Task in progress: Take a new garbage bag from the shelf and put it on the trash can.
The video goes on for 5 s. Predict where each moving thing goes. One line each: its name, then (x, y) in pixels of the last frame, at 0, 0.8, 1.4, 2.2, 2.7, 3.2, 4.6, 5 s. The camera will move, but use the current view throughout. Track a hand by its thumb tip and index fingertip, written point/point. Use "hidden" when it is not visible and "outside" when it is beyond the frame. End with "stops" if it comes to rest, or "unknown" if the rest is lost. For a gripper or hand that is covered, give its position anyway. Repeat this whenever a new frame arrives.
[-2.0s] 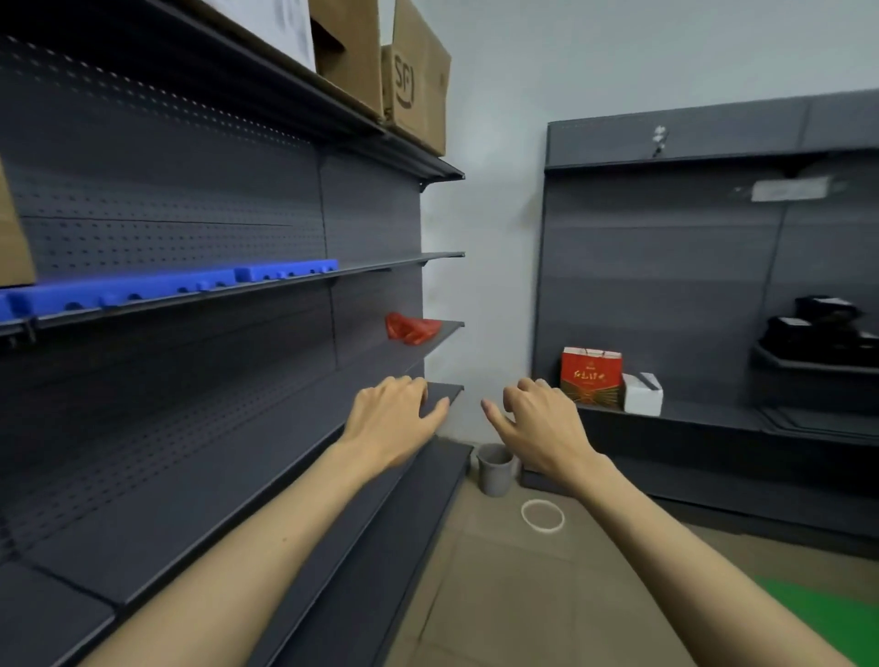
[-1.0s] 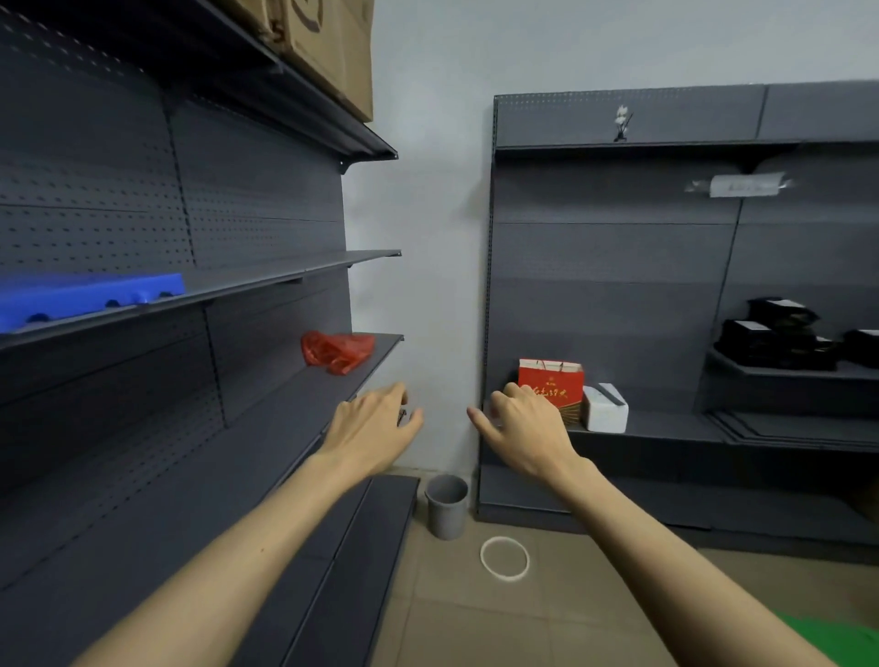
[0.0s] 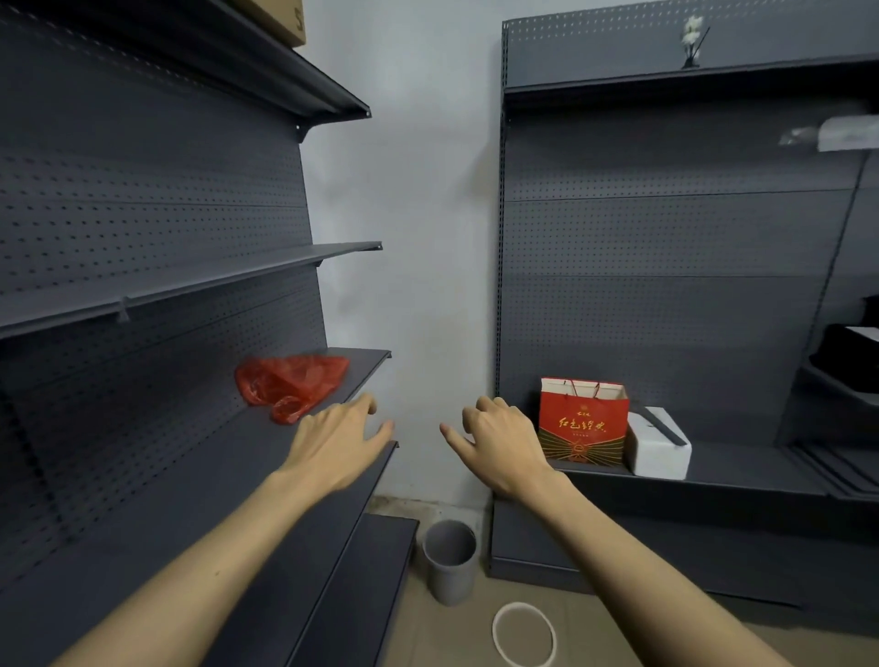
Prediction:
red plastic garbage bag: (290, 384) (290, 384) (290, 384) (330, 377) (414, 361) (454, 403) (450, 536) (447, 543)
left hand: (389, 414)/(374, 404) (290, 362)/(278, 360) (273, 373)/(261, 370) (302, 369)/(297, 361) (389, 344)/(390, 343) (426, 380)/(425, 386) (424, 518)/(428, 522) (424, 522)/(425, 527)
right hand: (445, 420)/(473, 435) (333, 365)/(351, 370) (320, 385)/(325, 381) (359, 375)/(353, 377) (439, 360)/(436, 359) (480, 400)/(477, 397) (478, 528)/(472, 528) (470, 531)/(467, 531)

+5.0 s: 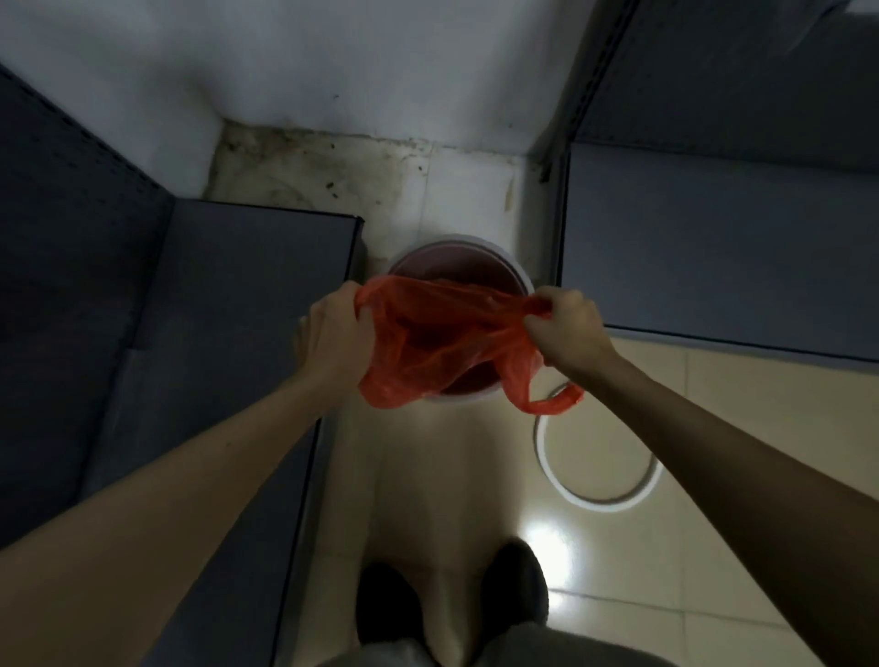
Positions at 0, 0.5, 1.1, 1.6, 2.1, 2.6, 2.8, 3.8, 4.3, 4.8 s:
red plastic garbage bag: (446, 337) (444, 314) (466, 325) (459, 335) (453, 362) (455, 356) (458, 353) (454, 358) (457, 348) (454, 344)
left hand: (359, 299)/(365, 313) (374, 281)/(372, 279) (470, 364)/(465, 328) (448, 374)/(456, 364) (423, 385)/(416, 350) (413, 402)/(403, 302) (412, 397)/(405, 297) (397, 396)/(391, 301) (414, 393)/(395, 288) (415, 378)/(386, 283)
right hand: (535, 319)/(519, 310) (500, 308)/(494, 281) (503, 309)/(507, 281) (499, 338)/(510, 338) (489, 387)/(502, 346) (530, 385)/(521, 332) (534, 378)/(524, 325) (518, 386)/(526, 344) (510, 389)/(534, 297) (503, 366)/(532, 290)

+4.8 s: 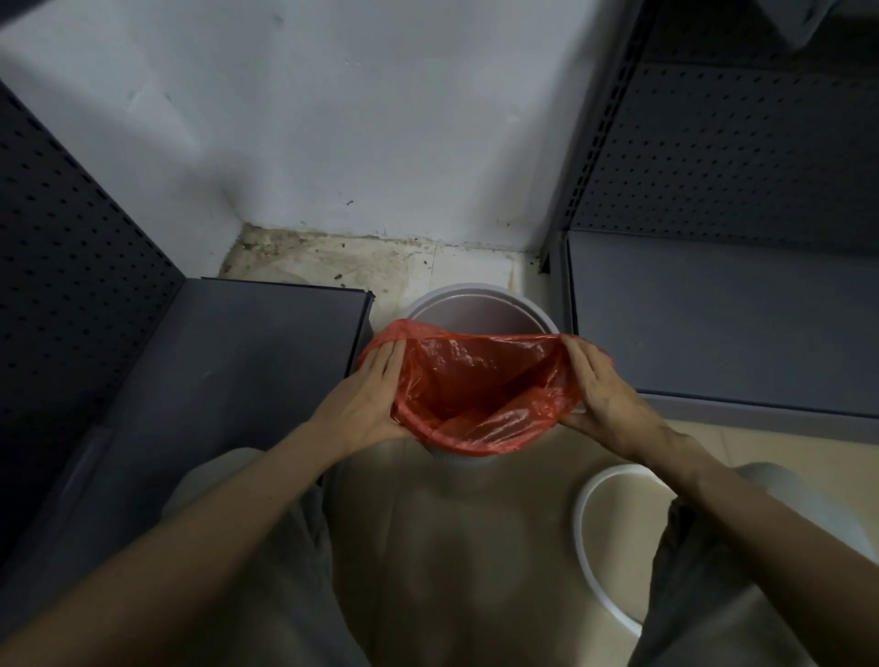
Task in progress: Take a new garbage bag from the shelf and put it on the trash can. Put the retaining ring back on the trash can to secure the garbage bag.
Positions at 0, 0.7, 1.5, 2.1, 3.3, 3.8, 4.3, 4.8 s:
red plastic garbage bag: (482, 391) (484, 387) (476, 384) (479, 383) (480, 374) stops
white plastic retaining ring: (646, 550) (646, 550) (646, 550) (646, 550) (646, 550) (646, 550) (645, 554) (664, 552)
left hand: (436, 438)/(404, 334) (401, 343)/(414, 319) (432, 296)/(427, 300) (431, 284)/(433, 285) (427, 328)/(414, 316) (662, 390)/(645, 378) (623, 488)/(603, 473) (622, 476)/(615, 466)
right hand: (539, 416)/(560, 334) (554, 349)/(547, 324) (542, 305)/(544, 312) (544, 296)/(541, 304) (573, 371)/(574, 372) (739, 440)/(747, 452) (725, 567)/(746, 587) (756, 601)/(764, 609)

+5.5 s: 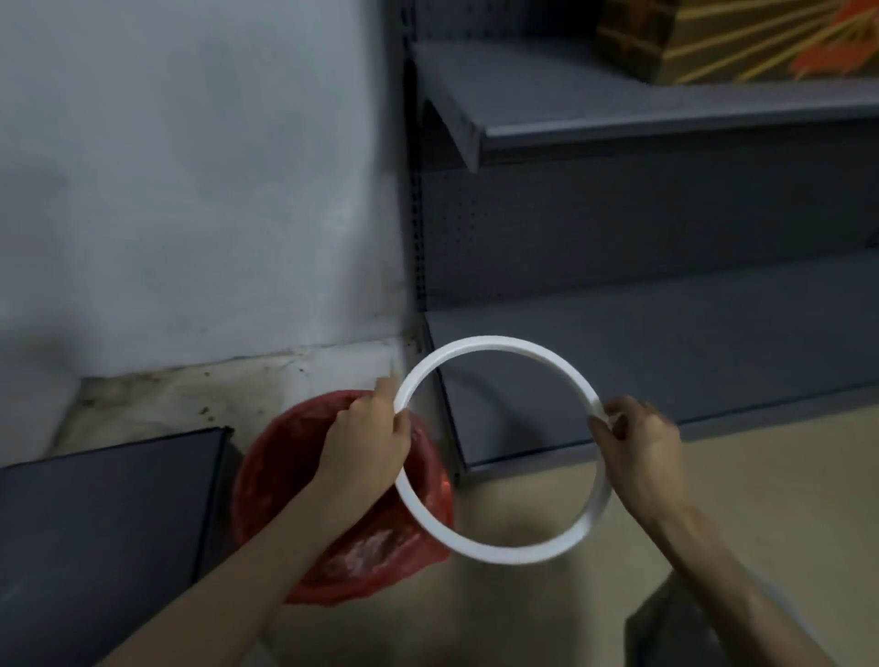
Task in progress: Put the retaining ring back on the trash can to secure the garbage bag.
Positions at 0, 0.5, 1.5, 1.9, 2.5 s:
white plastic retaining ring: (500, 450) (356, 478) (359, 489) (357, 492) (351, 491)
left hand: (402, 404)/(393, 400) (240, 453)/(239, 449) (260, 476)/(263, 420) (269, 484)/(263, 442) (299, 586)/(249, 472)
right hand: (597, 419)/(603, 419) (418, 427)/(418, 404) (412, 439)/(391, 404) (393, 453)/(397, 418) (373, 567)/(402, 432)

